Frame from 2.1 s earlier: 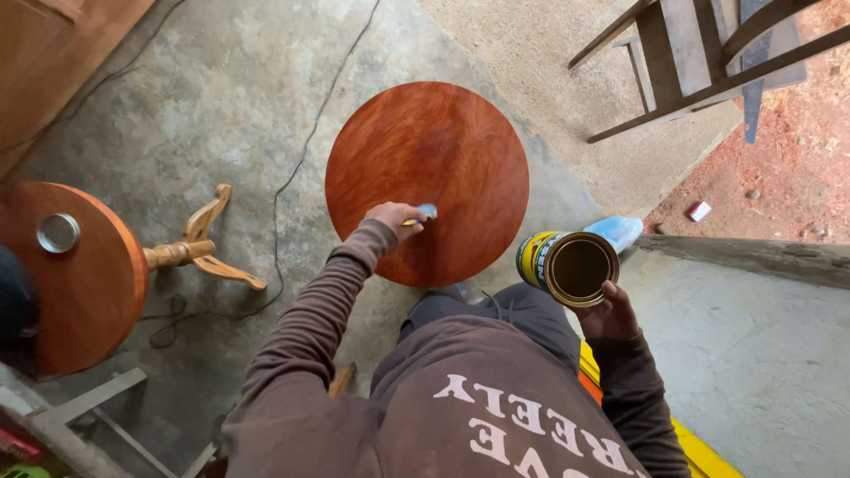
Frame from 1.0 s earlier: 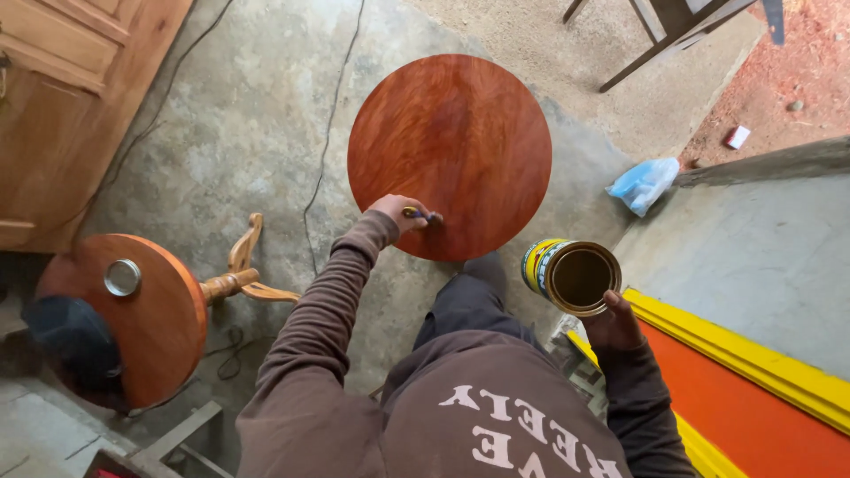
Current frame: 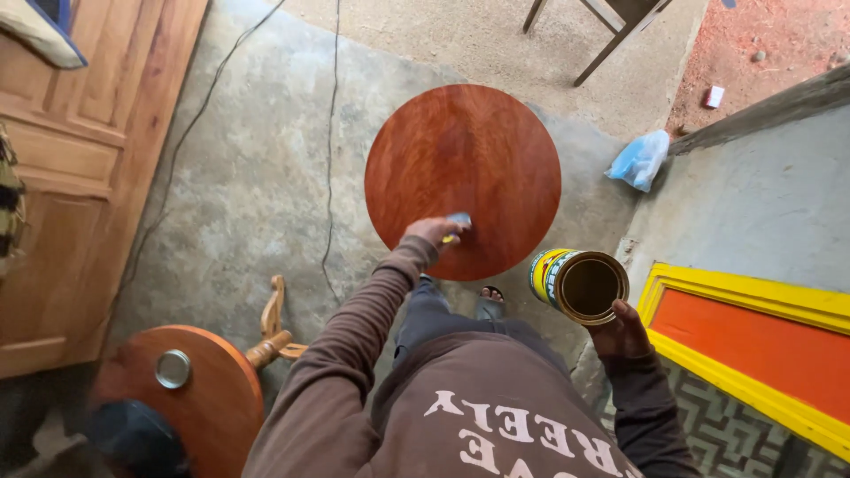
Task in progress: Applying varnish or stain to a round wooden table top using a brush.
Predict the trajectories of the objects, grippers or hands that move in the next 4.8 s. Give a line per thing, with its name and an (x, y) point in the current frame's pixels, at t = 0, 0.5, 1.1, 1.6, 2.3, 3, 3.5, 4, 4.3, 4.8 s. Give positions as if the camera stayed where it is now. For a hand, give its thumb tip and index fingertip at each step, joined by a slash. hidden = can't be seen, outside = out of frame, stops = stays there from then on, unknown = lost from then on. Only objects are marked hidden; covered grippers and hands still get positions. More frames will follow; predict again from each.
small yellow-handled paintbrush: (456, 227) (501, 197) (474, 216) (456, 234) (456, 198) (479, 192) (483, 260) (492, 193) (493, 196) (467, 259)
open yellow varnish can: (580, 284) (576, 290) (575, 296) (576, 293) (573, 297) (573, 298) (578, 301) (580, 303) (582, 307) (578, 299)
left hand: (457, 235)/(463, 224) (500, 208)/(513, 196) (472, 227)/(477, 222) (454, 244)/(457, 238) (458, 204)/(463, 193) (480, 202)/(482, 196) (482, 267)/(490, 258) (493, 199)/(491, 193) (494, 208)/(495, 204) (468, 265)/(471, 259)
right hand: (617, 301)/(595, 274) (611, 312)/(592, 288) (609, 320)/(596, 294) (609, 316)/(595, 289) (605, 319)/(589, 294) (605, 323)/(592, 297) (608, 328)/(598, 300) (611, 331)/(600, 301) (612, 333)/(602, 306) (610, 326)/(600, 299)

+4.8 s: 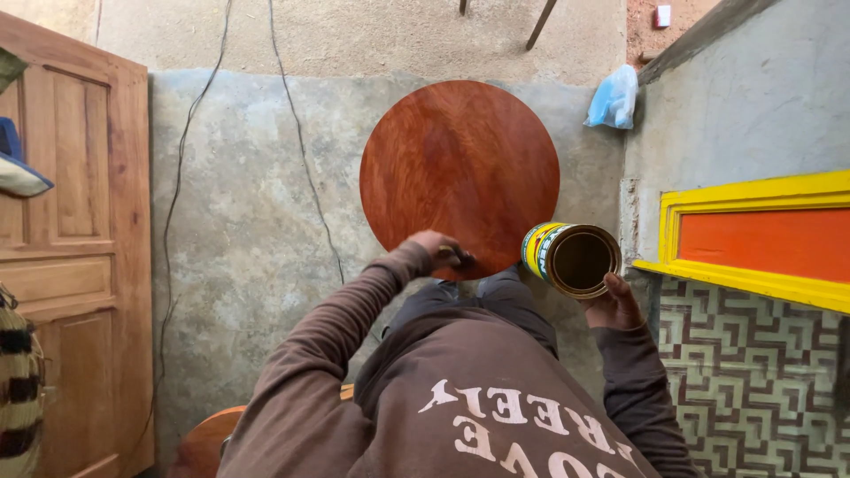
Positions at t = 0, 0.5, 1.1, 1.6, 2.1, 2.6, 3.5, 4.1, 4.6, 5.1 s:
small yellow-handled paintbrush: (456, 256) (434, 207) (409, 225) (426, 266) (387, 195) (455, 260) (460, 244) (449, 185) (477, 267) (449, 186)
left hand: (458, 262)/(460, 254) (438, 219)/(443, 206) (412, 235)/(413, 227) (429, 280)/(432, 270) (391, 203)/(393, 193) (454, 264)/(460, 253) (460, 250)/(466, 238) (451, 191)/(456, 177) (477, 276)/(479, 267) (452, 196)/(450, 189)
right hand: (610, 275)/(594, 251) (608, 274)/(588, 251) (604, 262)/(582, 242) (603, 258)/(582, 238) (602, 259)/(580, 239) (602, 260)/(581, 239) (607, 262)/(586, 240) (613, 268)/(592, 245) (612, 271)/(594, 247) (619, 275)/(600, 249)

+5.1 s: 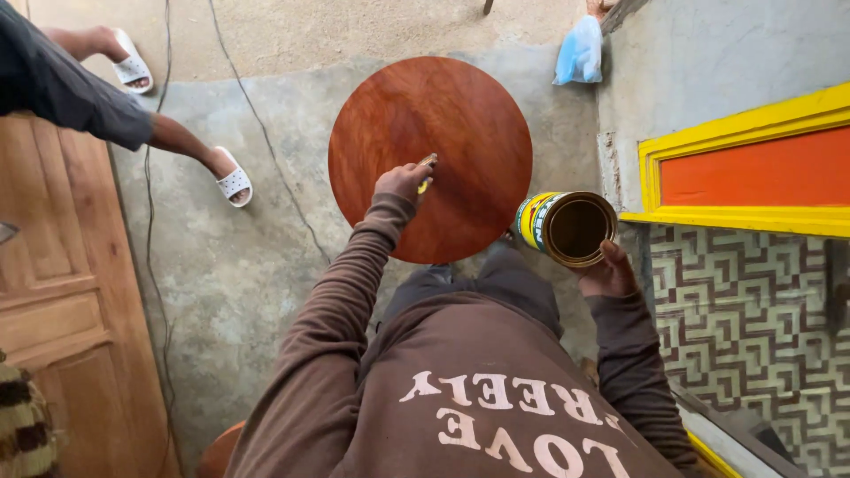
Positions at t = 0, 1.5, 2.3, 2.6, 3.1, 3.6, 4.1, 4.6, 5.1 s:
small yellow-handled paintbrush: (428, 173) (450, 264) (468, 248) (453, 222) (457, 195) (447, 181) (450, 180) (447, 179) (432, 185)
left hand: (432, 183)/(429, 176) (455, 273)/(452, 264) (477, 259)/(472, 252) (459, 226)/(458, 219) (463, 204)/(462, 194) (452, 183)/(447, 180) (453, 181)/(447, 180) (452, 183)/(446, 180) (438, 189)/(433, 186)
right hand: (606, 243)/(586, 219) (606, 220)/(575, 202) (615, 232)/(586, 207) (615, 235)/(587, 210) (617, 237)/(590, 212) (621, 239)/(596, 212) stops

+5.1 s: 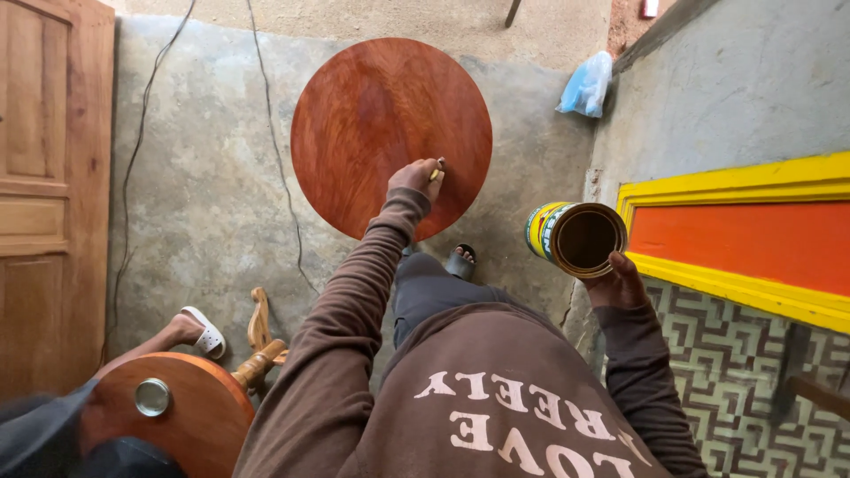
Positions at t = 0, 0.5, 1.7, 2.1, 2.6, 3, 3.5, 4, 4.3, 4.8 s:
small yellow-handled paintbrush: (437, 169) (420, 186) (411, 197) (415, 205) (452, 251) (420, 197) (442, 253) (418, 204) (429, 247) (379, 175)
open yellow varnish can: (578, 239) (572, 243) (559, 234) (563, 237) (571, 270) (572, 292) (576, 281) (564, 277) stops
left hand: (442, 174)/(438, 171) (425, 191)/(421, 188) (416, 203)/(409, 200) (417, 208)/(413, 200) (450, 256)/(447, 249) (424, 207)/(423, 199) (437, 259)/(445, 247) (417, 213)/(418, 207) (429, 257)/(432, 250) (383, 182)/(382, 173)
right hand: (615, 253)/(594, 228) (611, 253)/(587, 231) (595, 253)/(578, 224) (599, 256)/(584, 229) (591, 294)/(587, 257) (596, 315)/(588, 282) (606, 298)/(594, 268) (591, 292)/(578, 266) stops

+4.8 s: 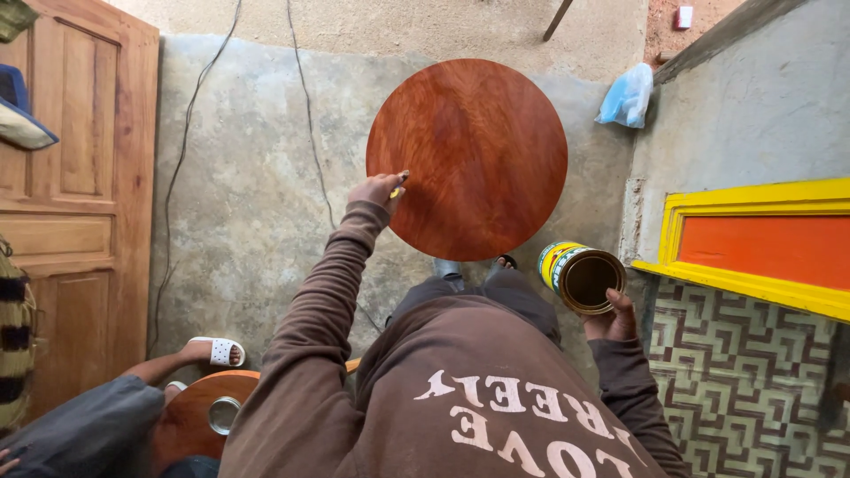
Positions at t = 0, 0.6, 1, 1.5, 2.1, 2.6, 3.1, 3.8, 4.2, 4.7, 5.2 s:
small yellow-handled paintbrush: (400, 185) (442, 223) (424, 158) (469, 217) (458, 157) (501, 214) (467, 153) (463, 209) (453, 189) (449, 239) (452, 171)
left hand: (404, 191)/(403, 182) (445, 230)/(445, 223) (428, 167)/(426, 160) (471, 225)/(470, 217) (459, 163)/(457, 156) (502, 220)/(501, 213) (471, 156)/(472, 148) (465, 217)/(468, 208) (453, 197)/(455, 191) (448, 247)/(451, 239) (455, 176)/(457, 162)
right hand: (612, 290)/(598, 266) (611, 288)/(596, 264) (612, 295)/(601, 269) (610, 296)/(599, 270) (614, 299)/(603, 273) (614, 297)/(604, 272) (622, 303)/(611, 276) (621, 296)/(612, 270) (623, 294)/(611, 266) (626, 289)/(614, 261) (627, 293)/(620, 264)

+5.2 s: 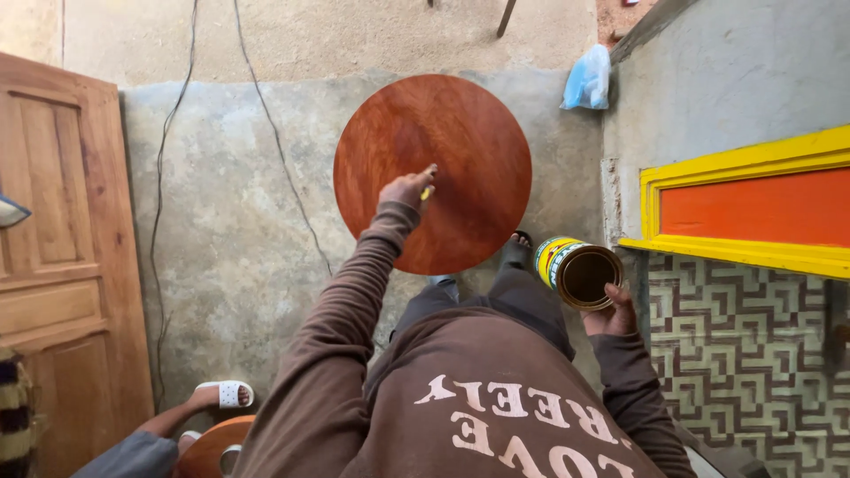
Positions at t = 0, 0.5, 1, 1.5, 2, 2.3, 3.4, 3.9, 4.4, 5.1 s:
small yellow-handled paintbrush: (429, 183) (481, 241) (417, 179) (441, 218) (416, 204) (380, 181) (359, 170) (410, 162) (335, 165) (409, 179)
open yellow varnish can: (579, 274) (586, 263) (585, 261) (580, 250) (578, 245) (577, 244) (569, 239) (542, 234) (517, 237) (508, 219)
left hand: (432, 188)/(433, 173) (482, 249)/(483, 241) (420, 184)/(417, 176) (446, 225)/(445, 215) (418, 205)/(415, 199) (386, 184)/(378, 174) (365, 174)/(355, 165) (417, 161)/(413, 159) (344, 165)/(338, 165) (413, 182)/(411, 178)
right hand: (609, 285)/(600, 258) (617, 278)/(604, 251) (615, 271)/(599, 246) (610, 257)/(592, 234) (609, 247)/(587, 225) (607, 246)/(583, 227) (601, 240)/(576, 221) (574, 233)/(551, 207) (545, 238)/(525, 210) (535, 215)/(513, 190)

